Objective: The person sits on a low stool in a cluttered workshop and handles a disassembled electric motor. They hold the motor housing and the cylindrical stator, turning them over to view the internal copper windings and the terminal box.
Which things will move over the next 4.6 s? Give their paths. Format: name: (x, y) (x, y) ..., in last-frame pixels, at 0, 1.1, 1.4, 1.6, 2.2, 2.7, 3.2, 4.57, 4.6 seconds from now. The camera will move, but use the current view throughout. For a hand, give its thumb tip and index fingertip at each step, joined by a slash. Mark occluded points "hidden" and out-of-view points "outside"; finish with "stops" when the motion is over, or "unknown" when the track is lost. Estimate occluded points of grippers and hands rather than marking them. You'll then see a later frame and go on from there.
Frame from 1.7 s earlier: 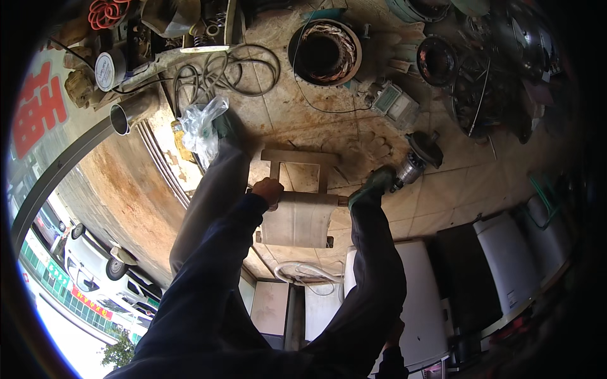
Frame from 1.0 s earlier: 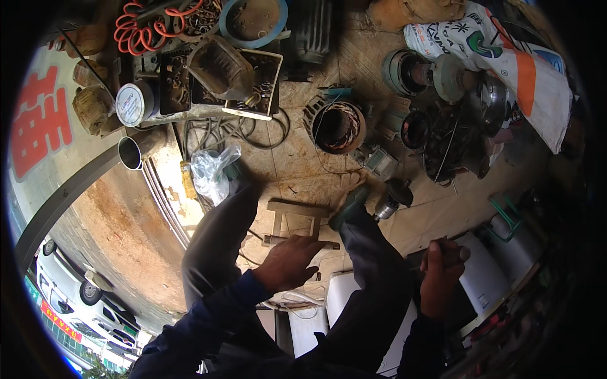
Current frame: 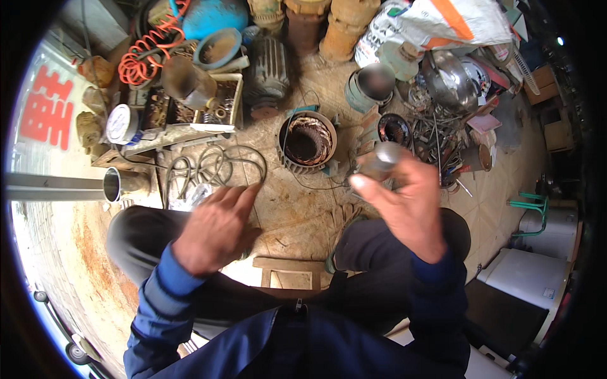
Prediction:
teal motor housing with copper windings and terminal box: (306, 140) (306, 140) (306, 141) (306, 144) (306, 141) (296, 145) (284, 152) (290, 172) (290, 171)
screwdriver with dark handle: (377, 168) (266, 204) (265, 198) (237, 169) stops
left hand: (255, 233)/(255, 184) (271, 193)/(270, 196) (264, 193)/(258, 196) (264, 143)/(263, 146) (279, 134)/(276, 135) (267, 146)/(269, 141) (257, 159)/(261, 151) (288, 186)/(271, 167) (288, 185)/(271, 166)
right hand: (358, 182)/(365, 171) (335, 131)/(350, 116) (324, 129)/(338, 115) (324, 129)/(333, 123) (334, 116)/(338, 116) (323, 126)/(329, 118) (315, 134)/(320, 119) (320, 173)/(321, 152) (321, 170)/(322, 150)

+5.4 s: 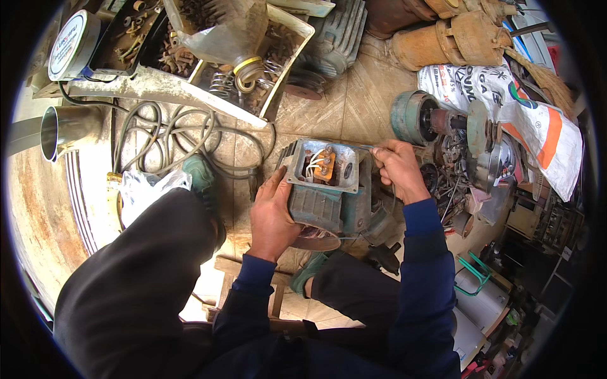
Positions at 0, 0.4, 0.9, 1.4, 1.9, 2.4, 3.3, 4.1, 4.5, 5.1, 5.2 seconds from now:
long thin blue-green wire: (377, 152) (368, 144) (412, 154) hidden hidden hidden hidden hidden hidden hidden hidden
short thin grey wire: hidden hidden hidden hidden (343, 149) (336, 147) (336, 116) stops
left hand: (304, 211)/(293, 174) (304, 212)/(296, 174) (304, 213)/(298, 174) (303, 214)/(296, 173) (311, 216)/(300, 173) (310, 213)/(302, 172) (312, 217)/(301, 180) (320, 222)/(300, 190) (321, 221)/(301, 189) (316, 218)/(300, 181) (314, 214)/(300, 177)
right hand: (375, 150)/(372, 154) (368, 142)/(368, 142) (419, 155)/(421, 157) (388, 153)/(386, 143) (346, 149)/(343, 146) (337, 150)/(337, 146) (378, 196)/(369, 198) (369, 204)/(365, 199) (370, 204)/(366, 199) (369, 201)/(368, 196) (369, 201)/(368, 194)

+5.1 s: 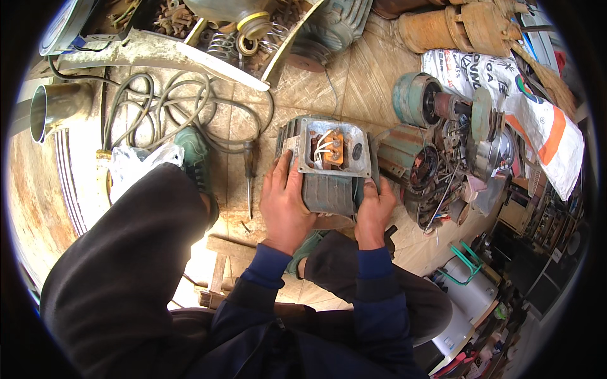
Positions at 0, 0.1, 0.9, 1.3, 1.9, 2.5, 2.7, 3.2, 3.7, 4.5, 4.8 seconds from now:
teal motor housing with copper windings and terminal box: (328, 171) (327, 168) (328, 167) (333, 167) (330, 178) (308, 159) (299, 162) (293, 164) (292, 166) (300, 164) (316, 161)
left hand: (314, 195)/(299, 155) (313, 191)/(299, 151) (310, 187)/(298, 147) (323, 198)/(307, 155) (324, 208)/(303, 179) (293, 189)/(272, 167) (258, 181)/(267, 167) (262, 191)/(259, 178) (276, 200)/(260, 183) (286, 200)/(268, 181) (301, 202)/(276, 172)
right hand: (369, 180)/(368, 175) (369, 180)/(368, 172) (368, 179)/(367, 169) (371, 180)/(372, 171) (368, 191)/(369, 184) (340, 180)/(349, 168) (330, 184)/(343, 168) (316, 192)/(333, 171) (315, 190)/(334, 168) (332, 186)/(347, 166) (348, 182)/(357, 165)

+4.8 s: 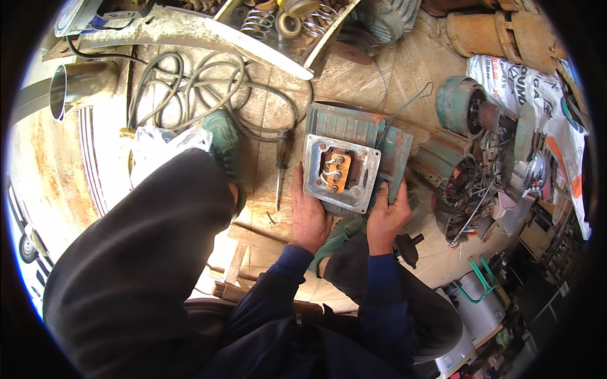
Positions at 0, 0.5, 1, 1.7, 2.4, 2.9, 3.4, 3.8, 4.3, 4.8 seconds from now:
teal motor housing with copper windings and terminal box: (353, 159) (358, 160) (363, 159) (369, 159) (370, 160) (371, 160) (370, 160) (367, 161) (359, 160) (357, 161)
left hand: (332, 200)/(309, 167) (333, 204)/(317, 168) (334, 202)/(319, 169) (343, 202)/(330, 172) (345, 206)/(329, 173) (342, 210)/(327, 173) (345, 206)/(331, 173) (346, 206)/(328, 172) (338, 208)/(325, 173) (337, 206)/(327, 173)
right hand: (384, 185)/(395, 169) (389, 181)/(397, 169) (394, 180)/(398, 170) (400, 181)/(402, 172) (400, 182)/(403, 174) (397, 185)/(399, 176) (397, 186)/(399, 177) (396, 183)/(396, 175) (394, 182)/(394, 175) (393, 179)/(393, 173)

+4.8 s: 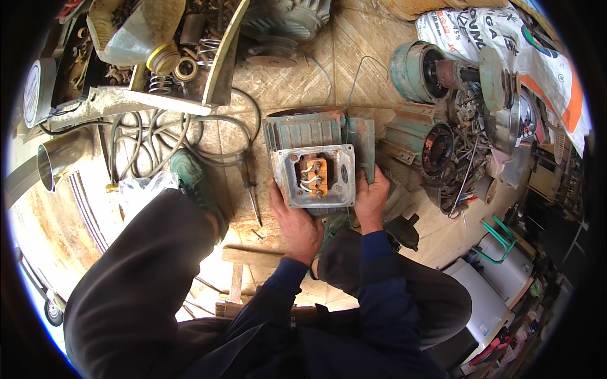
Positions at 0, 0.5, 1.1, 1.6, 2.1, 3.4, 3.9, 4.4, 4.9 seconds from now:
teal motor housing with copper windings and terminal box: (317, 162) (317, 162) (331, 156) stops
left hand: (310, 210)/(286, 182) (311, 210)/(289, 181) (314, 212)/(285, 178) (323, 219)/(285, 176) (307, 192)/(279, 159) (305, 194)/(281, 160) (314, 190)/(273, 161) (313, 186)/(274, 158) (306, 185)/(274, 149)
right hand: (360, 169)/(359, 163) (360, 168)/(359, 161) (367, 168)/(365, 160) (369, 171)/(367, 162) (366, 168)/(364, 159) (371, 170)/(372, 161) (369, 170)/(369, 162) (371, 169)/(369, 162) (370, 173)/(374, 161)

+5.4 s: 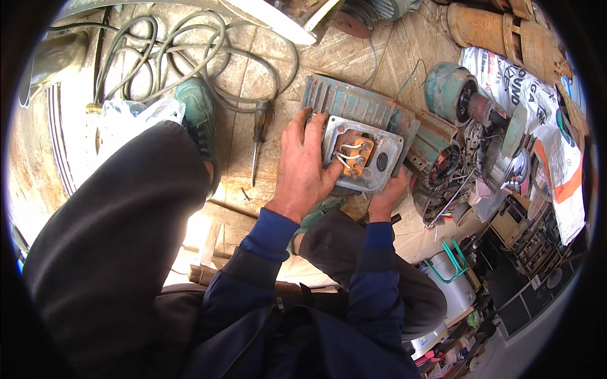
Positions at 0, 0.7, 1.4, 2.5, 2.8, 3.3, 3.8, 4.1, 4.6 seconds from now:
teal motor housing with copper windings and terminal box: (358, 135) (355, 137) (350, 139) (347, 134) (334, 122) (340, 120) (339, 120) (341, 121) (349, 131)
long thin blue-green wire: (404, 82) (404, 82) (404, 82) (404, 82) (402, 82) (414, 162) (404, 66) stops
left hand: (332, 159)/(320, 113) (330, 158)/(312, 109) (298, 140)/(297, 112) (310, 130)/(303, 117) (288, 128)/(292, 121) (295, 139)/(282, 127) (284, 129)/(284, 128) (291, 124)/(293, 125) (295, 120)/(305, 125)
right hand: (382, 160)/(383, 153) (381, 160)/(382, 151) (379, 159)/(380, 149) (380, 158)/(385, 150) (360, 182)/(369, 170) (415, 188)/(407, 183) (416, 192)/(423, 198) (386, 179)/(386, 181) (379, 163)/(372, 160)

